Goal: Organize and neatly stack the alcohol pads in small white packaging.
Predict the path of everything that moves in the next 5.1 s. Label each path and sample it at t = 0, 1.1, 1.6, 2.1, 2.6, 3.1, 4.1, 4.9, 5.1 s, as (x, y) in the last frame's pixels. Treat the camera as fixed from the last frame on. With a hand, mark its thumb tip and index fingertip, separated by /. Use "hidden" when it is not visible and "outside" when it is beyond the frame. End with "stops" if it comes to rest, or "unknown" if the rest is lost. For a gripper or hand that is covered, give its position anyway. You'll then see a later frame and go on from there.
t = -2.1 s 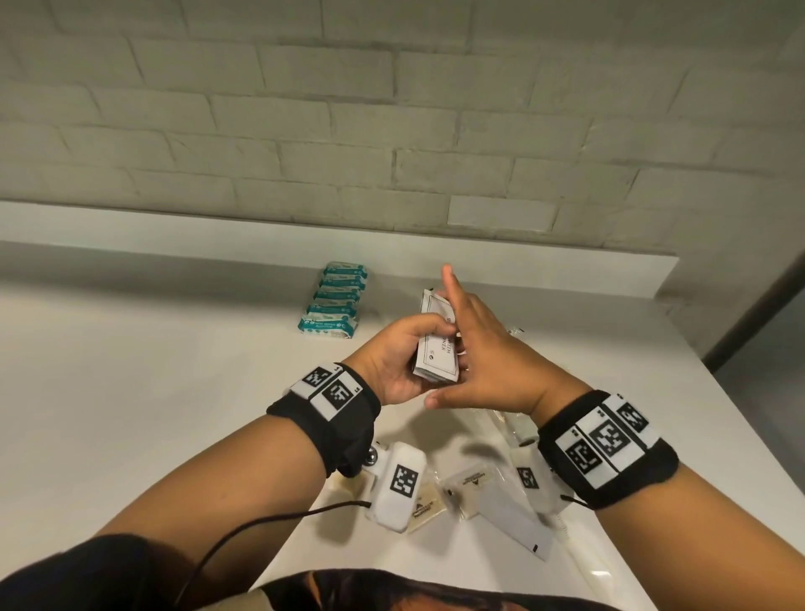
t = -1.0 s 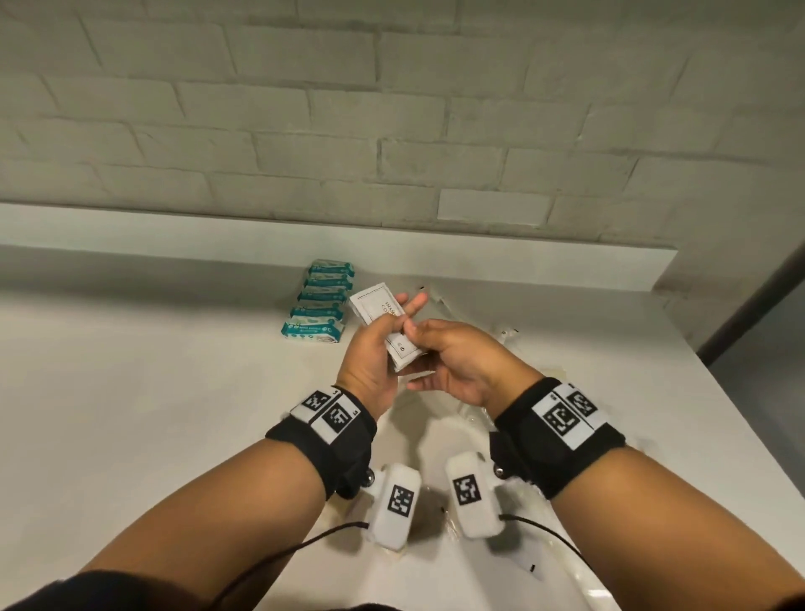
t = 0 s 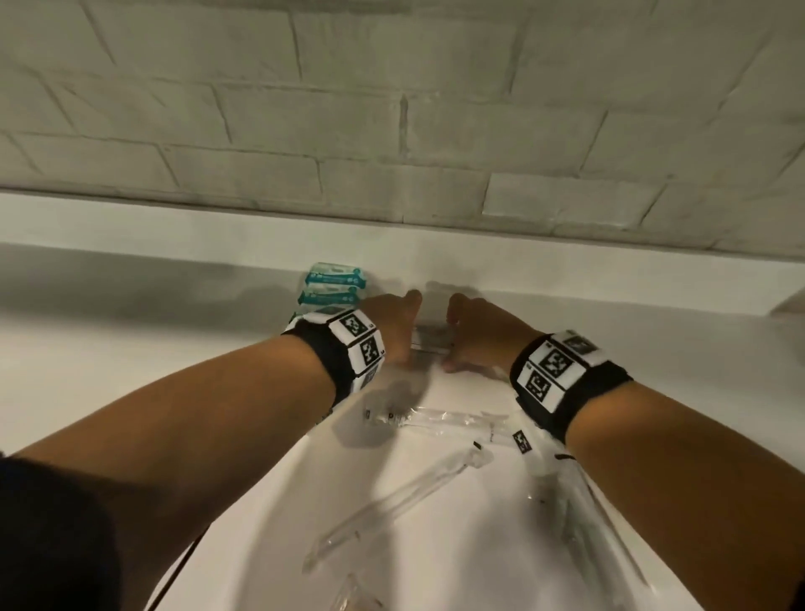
stack of white bordered pad packets: (430, 338) (430, 288) (428, 294) stops
bunch of small white alcohol pad packets: hidden hidden hidden hidden hidden hidden (707, 578) (656, 504) (634, 482)
left hand: (414, 352)/(413, 301) (392, 280)/(388, 273) (441, 310)/(432, 306) (425, 511)/(421, 469) outside/(577, 599) (549, 574)/(566, 563) outside/(633, 588) (639, 512)/(643, 480) (632, 493)/(624, 467)
right hand: (446, 369)/(452, 324) (466, 294)/(469, 292) (506, 344)/(511, 308) (596, 544)/(577, 535) outside outside outside outside/(788, 547) outside

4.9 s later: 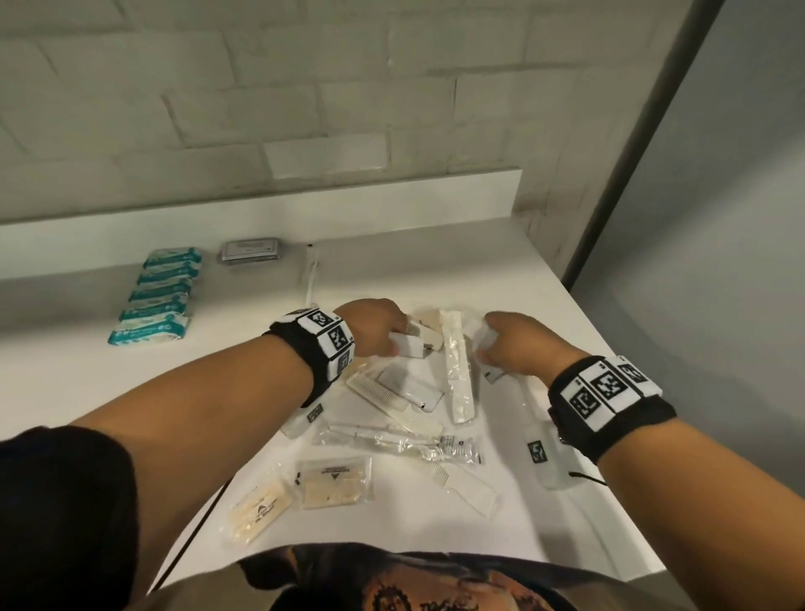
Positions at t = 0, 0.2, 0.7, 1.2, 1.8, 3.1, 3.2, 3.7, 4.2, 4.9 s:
bunch of small white alcohol pad packets: (413, 340) (401, 333) (388, 347) (401, 341) (335, 293) (240, 349) (234, 362) (229, 347) (231, 335) (226, 319)
left hand: (397, 346)/(408, 331) (395, 338)/(398, 327) (370, 353)/(371, 335) (392, 365)/(378, 342) (355, 303)/(375, 290) (225, 332)/(266, 351) (202, 331)/(255, 351) (230, 367)/(257, 349) (220, 337)/(235, 354) (222, 317)/(242, 323)
right hand: (485, 354)/(484, 337) (493, 326)/(494, 303) (423, 397)/(419, 368) (440, 390)/(434, 369) (335, 330)/(367, 286) (235, 357)/(250, 334) (244, 353)/(254, 336) (255, 325)/(259, 311) (233, 318)/(232, 295) (250, 306)/(244, 289)

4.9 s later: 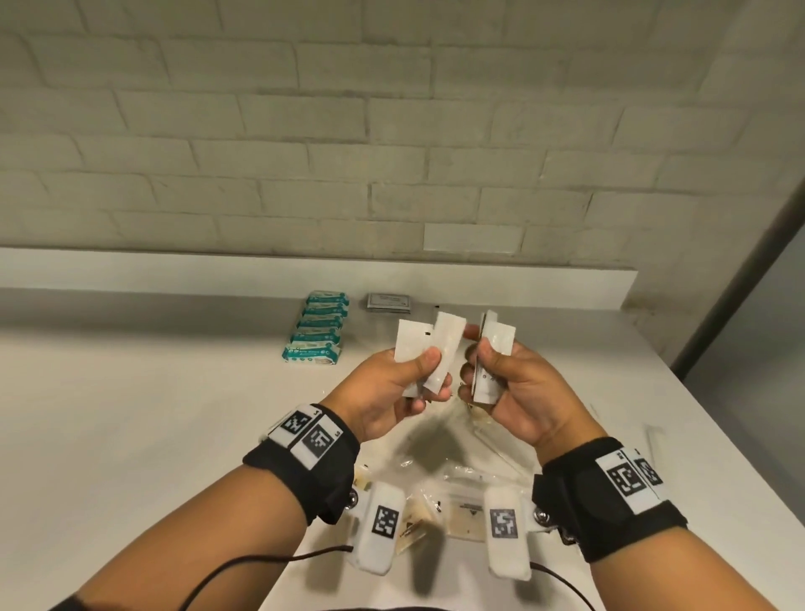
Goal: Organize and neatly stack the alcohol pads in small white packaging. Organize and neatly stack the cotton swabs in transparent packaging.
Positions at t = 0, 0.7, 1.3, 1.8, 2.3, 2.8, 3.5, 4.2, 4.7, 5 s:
bunch of small white alcohol pad packets: (443, 350) (508, 344) (419, 353) (414, 372) (395, 339) (394, 346) (391, 321) (390, 316) (388, 323) (388, 323)
clear packet of cotton swabs: (349, 481) (349, 481) (349, 481) (349, 481) (349, 481) (349, 481) (349, 481) (349, 481) (338, 502) (362, 484)
left hand: (440, 348)/(447, 357) (415, 373)/(415, 348) (436, 344)/(447, 359) (428, 380)/(443, 376) (401, 308)/(412, 323) (385, 330)/(378, 310) (377, 328)/(382, 322) (387, 319)/(378, 306) (364, 494)/(316, 474) (361, 513)/(346, 480)
right hand: (474, 343)/(459, 330) (490, 334)/(491, 333) (401, 372)/(442, 295) (405, 416)/(402, 297) (405, 347)/(399, 352) (397, 348)/(401, 352) (400, 328)/(404, 327) (438, 328)/(422, 325) (466, 400)/(490, 402) (457, 405)/(487, 414)

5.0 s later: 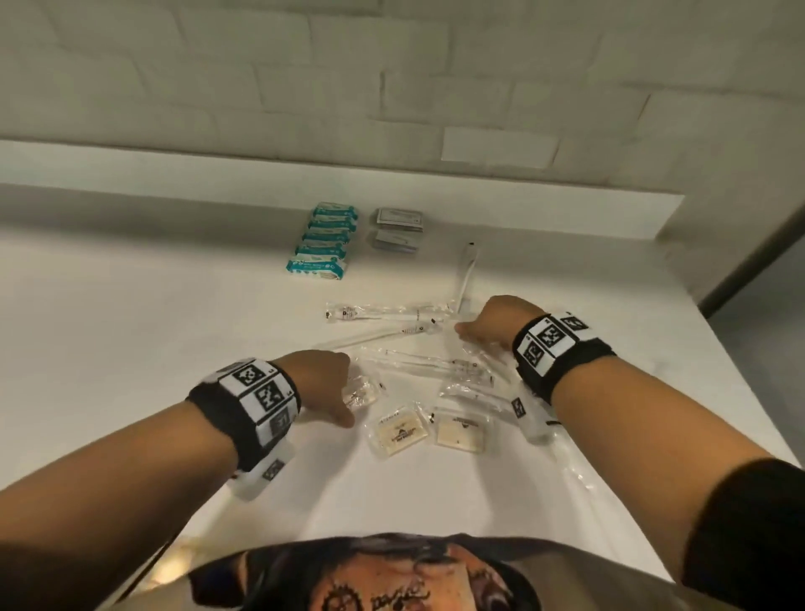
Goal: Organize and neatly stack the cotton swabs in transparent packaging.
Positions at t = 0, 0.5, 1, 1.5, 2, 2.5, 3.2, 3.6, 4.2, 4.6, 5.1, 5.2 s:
clear packets of cotton swabs: (400, 431) (415, 415) (421, 417) (423, 297) (445, 320) (457, 276) (384, 271) (346, 252) (308, 250) (301, 264) (291, 289) (292, 287)
clear packet of cotton swabs: (460, 432) (460, 432) (453, 436) (563, 316) (529, 331) (485, 260) (449, 248) (387, 270) (331, 287) (363, 296) (329, 367) (329, 367)
clear packet of cotton swabs: (360, 393) (389, 440) (384, 447) hidden hidden hidden hidden hidden hidden hidden hidden hidden
left hand: (356, 418)/(344, 388) (420, 439)/(396, 411) (424, 448)/(410, 421) (437, 319)/(409, 294) (462, 335)/(439, 328) (451, 242)/(476, 251) (403, 249)/(420, 251) (381, 270)/(382, 242) (338, 274)/(335, 242) (315, 259)/(325, 257) (296, 287)/(303, 275) (298, 287)/(304, 269)
right hand: (460, 326)/(490, 337) (495, 325)/(508, 335) (464, 466)/(464, 425) (561, 324)/(566, 311) (535, 343)/(551, 332) (468, 257)/(466, 255) (455, 264)/(469, 248) (402, 275)/(402, 237) (347, 284)/(354, 279) (382, 267)/(393, 282) (333, 289)/(335, 303) (318, 269)/(318, 277)

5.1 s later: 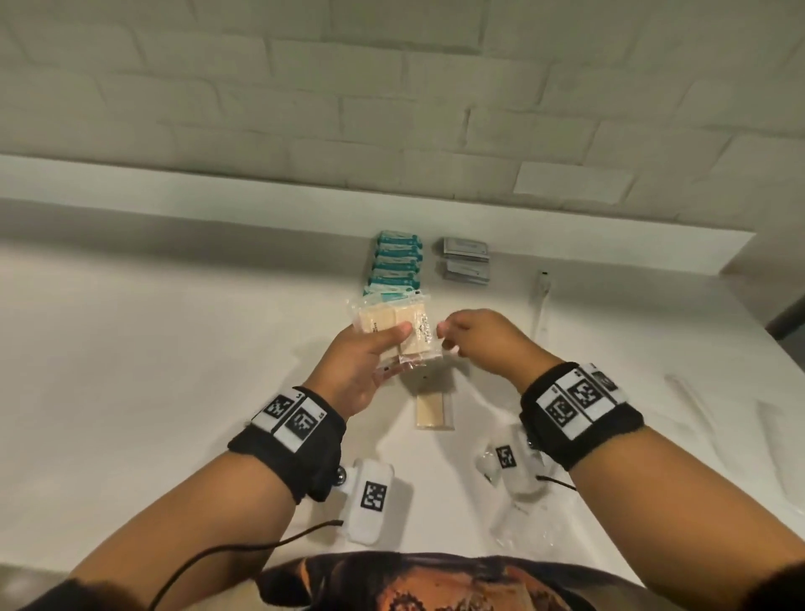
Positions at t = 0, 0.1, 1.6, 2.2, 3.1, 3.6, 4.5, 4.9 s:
clear packets of cotton swabs: (395, 325) (397, 324) (375, 335) (383, 343) (373, 345) (379, 340) (388, 337) (370, 352)
left hand: (411, 326)/(411, 311) (414, 325)/(414, 306) (388, 333)/(388, 324) (382, 293)/(413, 317) (381, 333)/(392, 321) (395, 337)/(402, 322) (413, 355)/(413, 340) (331, 298)/(391, 320)
right hand: (439, 327)/(436, 340) (437, 308)/(433, 315) (434, 360)/(428, 357) (434, 311)/(439, 306) (444, 332)/(444, 338) (404, 328)/(408, 332) (426, 335)/(429, 331) (429, 358)/(424, 356)

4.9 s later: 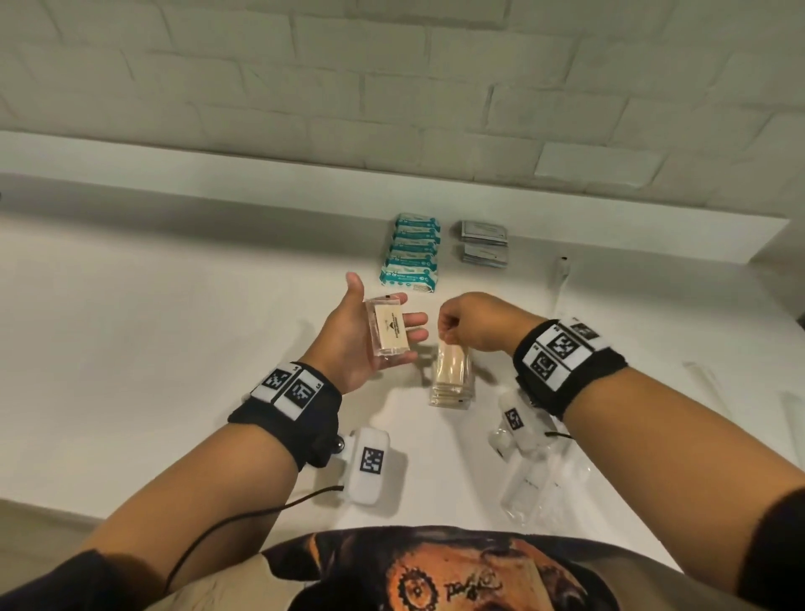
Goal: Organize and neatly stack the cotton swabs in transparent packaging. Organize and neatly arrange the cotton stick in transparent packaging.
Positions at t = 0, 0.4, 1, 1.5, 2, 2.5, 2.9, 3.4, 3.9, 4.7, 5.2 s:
clear packets of cotton swabs: (387, 326) (402, 328) (451, 379) (454, 377) (439, 329) (447, 349) (446, 352) (452, 322) (485, 290) (486, 285) (493, 285)
left hand: (350, 273)/(409, 297) (402, 329)/(411, 304) (415, 325)/(418, 323) (444, 367)/(436, 375) (440, 357)/(414, 308) (447, 378)/(446, 318) (446, 370)/(442, 319) (448, 332)/(437, 302) (484, 292)/(478, 301) (480, 269)/(465, 293) (536, 369)/(507, 384)
right hand: (445, 336)/(440, 334) (417, 285)/(420, 302) (469, 295)/(473, 303) (456, 365)/(469, 373) (448, 341)/(449, 320) (453, 383)/(454, 342) (448, 370)/(449, 348) (457, 339)/(462, 330) (491, 285)/(492, 297) (482, 280)/(497, 290) (570, 337)/(568, 338)

